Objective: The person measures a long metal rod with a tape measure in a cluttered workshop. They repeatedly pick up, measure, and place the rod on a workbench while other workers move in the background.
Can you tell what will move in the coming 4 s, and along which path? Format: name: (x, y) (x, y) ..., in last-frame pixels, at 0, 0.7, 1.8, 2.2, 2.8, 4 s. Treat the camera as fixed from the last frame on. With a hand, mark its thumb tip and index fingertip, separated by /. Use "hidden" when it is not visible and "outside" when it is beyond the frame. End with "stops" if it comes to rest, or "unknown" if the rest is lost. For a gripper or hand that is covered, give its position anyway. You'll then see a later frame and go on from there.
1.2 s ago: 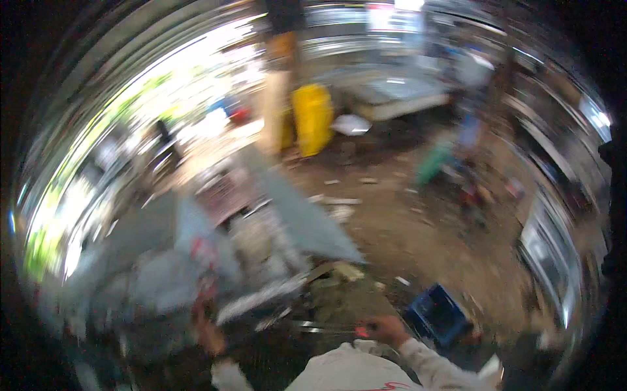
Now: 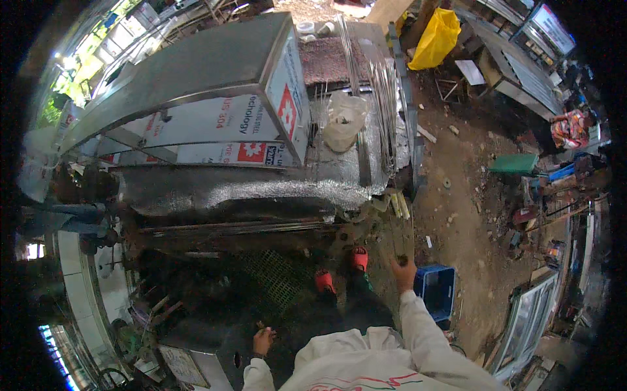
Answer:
thin metal rod: (403, 248) (389, 131) hidden hidden hidden hidden
thin metal rod: hidden hidden hidden (369, 164) (400, 333) (377, 251)
left hand: (269, 327)/(273, 329) (328, 358)/(332, 358) (324, 349)/(326, 350) (312, 349)/(314, 351) (321, 312)/(322, 314) (365, 240)/(366, 240)
right hand: (391, 259)/(403, 255) (385, 160)/(398, 155) (346, 199)/(349, 194) (371, 189)/(372, 192) (396, 335)/(391, 332) (519, 303)/(519, 301)

